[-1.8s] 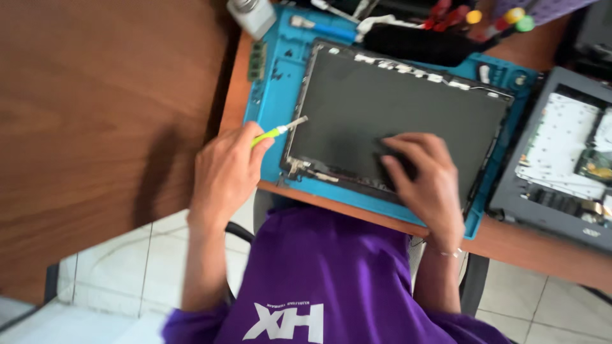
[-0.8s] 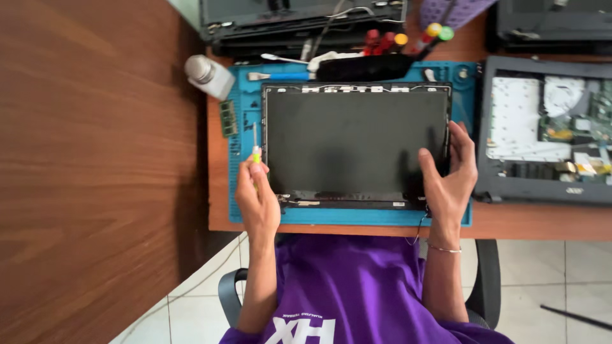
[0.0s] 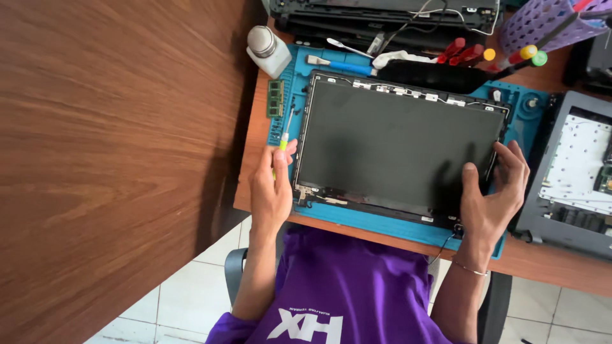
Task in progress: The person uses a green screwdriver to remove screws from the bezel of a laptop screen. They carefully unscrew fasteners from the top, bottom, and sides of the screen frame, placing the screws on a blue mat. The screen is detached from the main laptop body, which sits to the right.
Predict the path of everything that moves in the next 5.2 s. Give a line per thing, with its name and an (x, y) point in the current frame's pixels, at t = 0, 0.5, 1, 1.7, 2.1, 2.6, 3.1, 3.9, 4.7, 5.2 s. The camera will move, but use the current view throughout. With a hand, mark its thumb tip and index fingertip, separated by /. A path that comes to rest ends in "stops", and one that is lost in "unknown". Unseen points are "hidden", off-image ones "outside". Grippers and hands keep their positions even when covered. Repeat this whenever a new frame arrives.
green screwdriver: (284, 141) (255, 130) (245, 124) (257, 102) (259, 108) (304, 124) (354, 135) (423, 152) (468, 151) (463, 175)
left hand: (281, 152)/(292, 146) (250, 140)/(252, 130) (245, 123)/(239, 119) (257, 99)/(253, 98) (255, 108)/(254, 106) (292, 123)/(293, 122) (348, 132)/(347, 130) (423, 149)/(417, 144) (468, 154)/(467, 145) (466, 177)/(459, 174)
right hand: (471, 166)/(496, 144) (399, 147)/(409, 121) (294, 131)/(287, 103) (291, 127)/(284, 104) (308, 106)/(309, 77) (347, 115)/(345, 97) (400, 132)/(396, 122) (446, 159)/(448, 150) (473, 169)/(489, 153) (482, 216)/(492, 194)

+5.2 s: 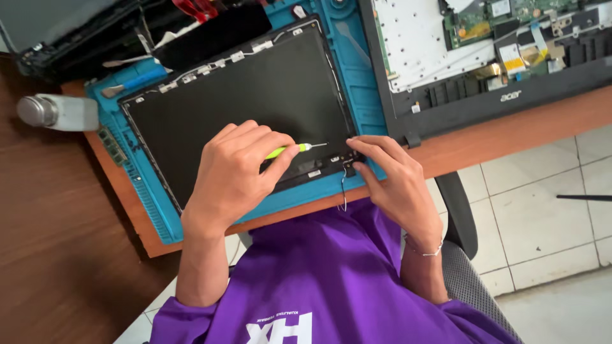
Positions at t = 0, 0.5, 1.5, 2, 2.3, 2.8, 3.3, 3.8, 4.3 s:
green screwdriver: (291, 149) (272, 156) (401, 88) (417, 93) (395, 95) (251, 100) (221, 138) (295, 144) (339, 119)
metal hinge bracket with long arm: (560, 26) (560, 26) (560, 26) (581, 51) (611, 38) (443, 77) (373, 127) (368, 181) (359, 179)
left hand: (296, 149)/(287, 150) (269, 160)/(265, 151) (415, 109)/(407, 94) (433, 108)/(426, 92) (417, 101)/(406, 103) (283, 102)/(282, 107) (255, 134)/(252, 135) (319, 143)/(322, 146) (355, 130)/(344, 132)
right hand: (356, 164)/(351, 140) (362, 173)/(364, 151) (609, 45)/outside outside outside (511, 84)/(501, 79) (420, 121)/(424, 108) (421, 198)/(419, 205) (396, 215)/(381, 213)

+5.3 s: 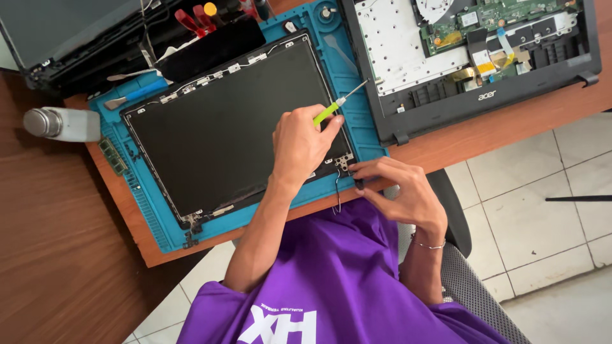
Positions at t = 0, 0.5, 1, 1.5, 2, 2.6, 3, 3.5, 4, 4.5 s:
green screwdriver: (333, 108) (336, 113) (339, 119) (312, 73) (315, 61) (312, 60) (307, 53) (305, 51) (309, 55) (310, 56)
left hand: (342, 115)/(329, 122) (343, 123)/(337, 105) (345, 123)/(337, 103) (317, 75)/(312, 47) (316, 61)/(314, 33) (313, 55)/(312, 33) (299, 56)/(310, 28) (298, 57)/(309, 28) stops
right hand: (361, 191)/(357, 174) (360, 191)/(352, 172) (362, 188)/(346, 166) (366, 182)/(346, 165) (367, 186)/(350, 167) (367, 185)/(353, 169) (365, 184)/(355, 168) (361, 182)/(354, 166) (364, 182)/(354, 162) (365, 183)/(348, 163)

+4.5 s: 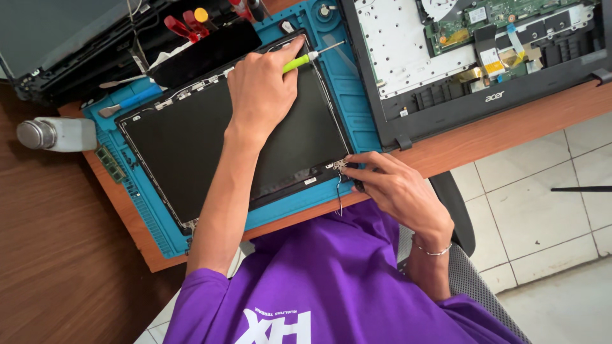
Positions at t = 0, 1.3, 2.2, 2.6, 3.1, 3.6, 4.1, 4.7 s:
green screwdriver: (303, 60) (288, 49) (282, 102) (288, 160) (313, 167) hidden hidden hidden
left hand: (290, 66)/(301, 36) (285, 56)/(290, 29) (288, 107)/(284, 95) (282, 158)/(270, 162) (312, 169)/(295, 173) (307, 175)/(311, 171) (348, 183)/(329, 174) (341, 171)/(333, 164)
right hand: (363, 189)/(345, 169) (367, 189)/(339, 164) (369, 188)/(337, 166) (365, 186)/(337, 165) (362, 191)/(337, 169) (366, 190)/(338, 170) (367, 193)/(355, 186) (369, 197)/(355, 186)

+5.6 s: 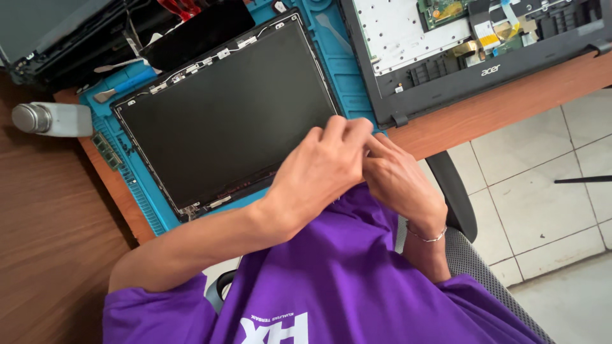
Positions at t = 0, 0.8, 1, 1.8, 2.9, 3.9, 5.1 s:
left hand: (338, 151)/(334, 143) (324, 148)/(316, 142) (342, 161)/(337, 150) (324, 157)/(323, 150) (329, 171)/(323, 167) (327, 165)/(323, 157) (342, 174)/(330, 172)
right hand: (365, 174)/(365, 173) (365, 172)/(353, 160) (363, 171)/(358, 161) (360, 174)/(354, 160) (359, 176)/(355, 161) (364, 178)/(353, 163) (362, 174)/(362, 158)

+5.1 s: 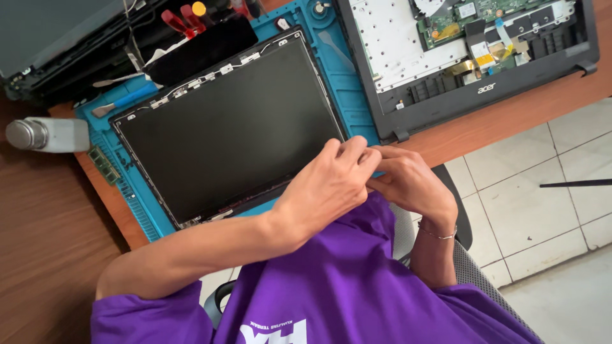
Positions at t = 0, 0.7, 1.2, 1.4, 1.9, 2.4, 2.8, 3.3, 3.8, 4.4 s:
green screwdriver: hidden hidden hidden (305, 155) (151, 175) (126, 175) (120, 173) (113, 175) (105, 174) (105, 181)
laptop screen assembly: (230, 128) (230, 128) (230, 128) (230, 128) (225, 136) (225, 132) (224, 133) (223, 125) (218, 122) (220, 131)
left hand: (343, 181)/(331, 179) (346, 179)/(331, 176) (357, 187)/(337, 169) (302, 159)/(295, 153) (151, 185)/(159, 186) (128, 187)/(141, 180) (118, 186)/(144, 183) (112, 190)/(141, 189) (105, 189)/(136, 186) (104, 194)/(134, 188)
right hand: (363, 181)/(362, 165) (365, 181)/(365, 166) (370, 179)/(361, 158) (374, 175)/(353, 158) (318, 144)/(331, 95) (319, 134)/(343, 82) (320, 128)/(343, 77) (327, 120)/(343, 73) (338, 108)/(343, 68) (331, 113)/(337, 77)

